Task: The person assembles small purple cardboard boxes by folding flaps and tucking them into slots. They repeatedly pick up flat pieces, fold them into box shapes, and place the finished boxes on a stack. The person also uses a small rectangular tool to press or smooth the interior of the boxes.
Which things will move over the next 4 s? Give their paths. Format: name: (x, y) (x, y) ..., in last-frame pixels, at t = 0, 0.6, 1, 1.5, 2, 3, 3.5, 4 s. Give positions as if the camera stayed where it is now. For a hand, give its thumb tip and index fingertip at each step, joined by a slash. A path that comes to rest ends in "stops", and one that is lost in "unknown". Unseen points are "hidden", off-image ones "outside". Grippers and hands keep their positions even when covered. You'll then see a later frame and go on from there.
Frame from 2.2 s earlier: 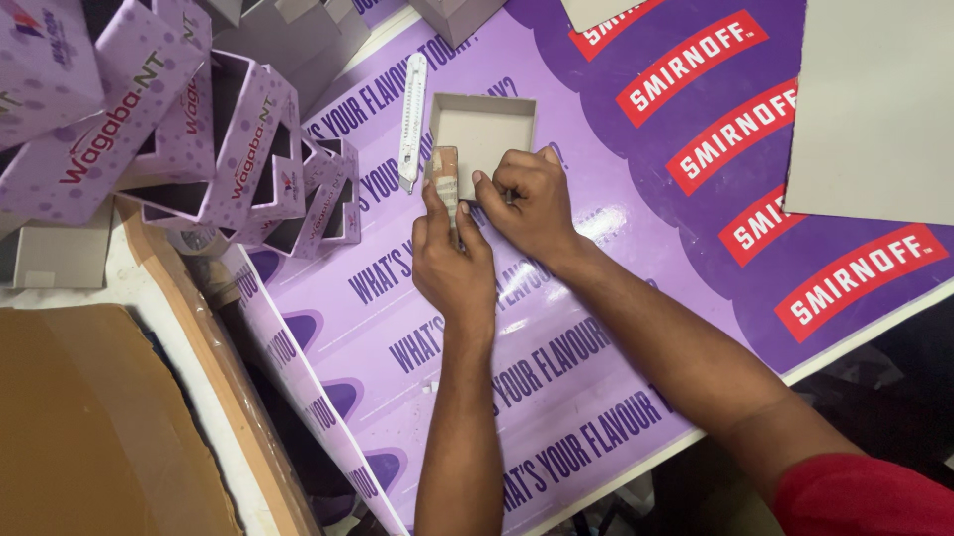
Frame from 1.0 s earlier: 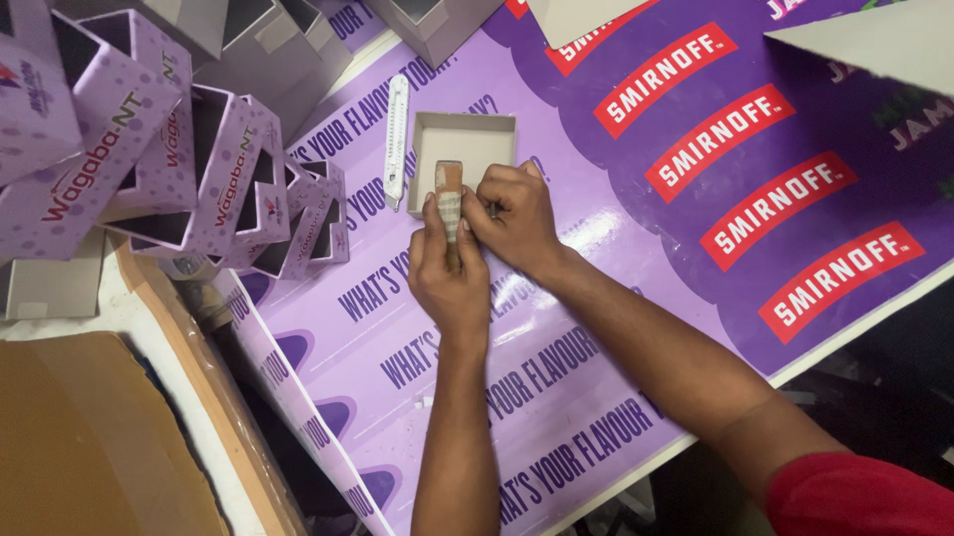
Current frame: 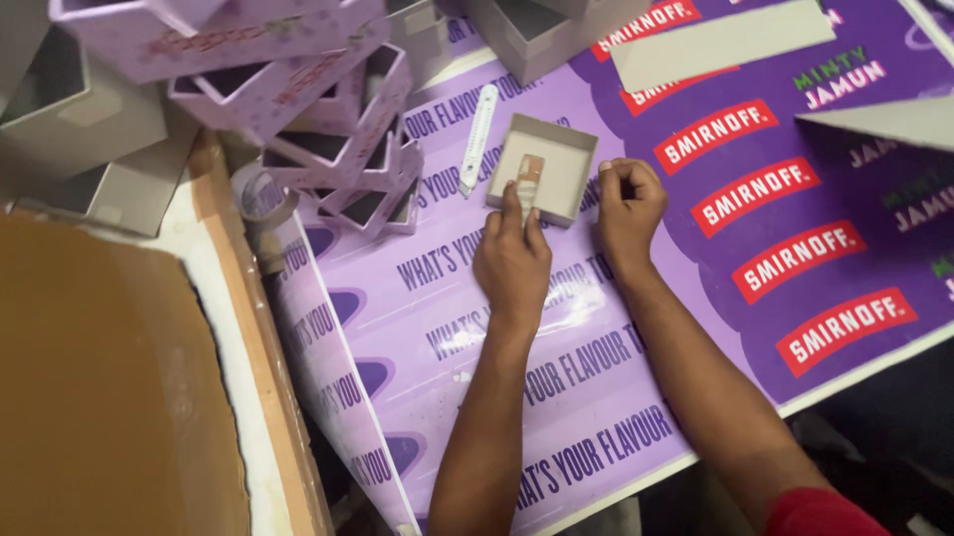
small tape-wrapped rectangular tool: (526, 185) (509, 186) (509, 187) (514, 192) (516, 192) (517, 201) stops
left hand: (533, 215)/(511, 182) (517, 213)/(497, 182) (515, 217)/(495, 185) (519, 222)/(497, 191) (521, 222)/(501, 191) (523, 231)/(501, 200) stops
right hand: (604, 164)/(606, 182) (581, 156)/(584, 169) outside outside outside outside outside outside

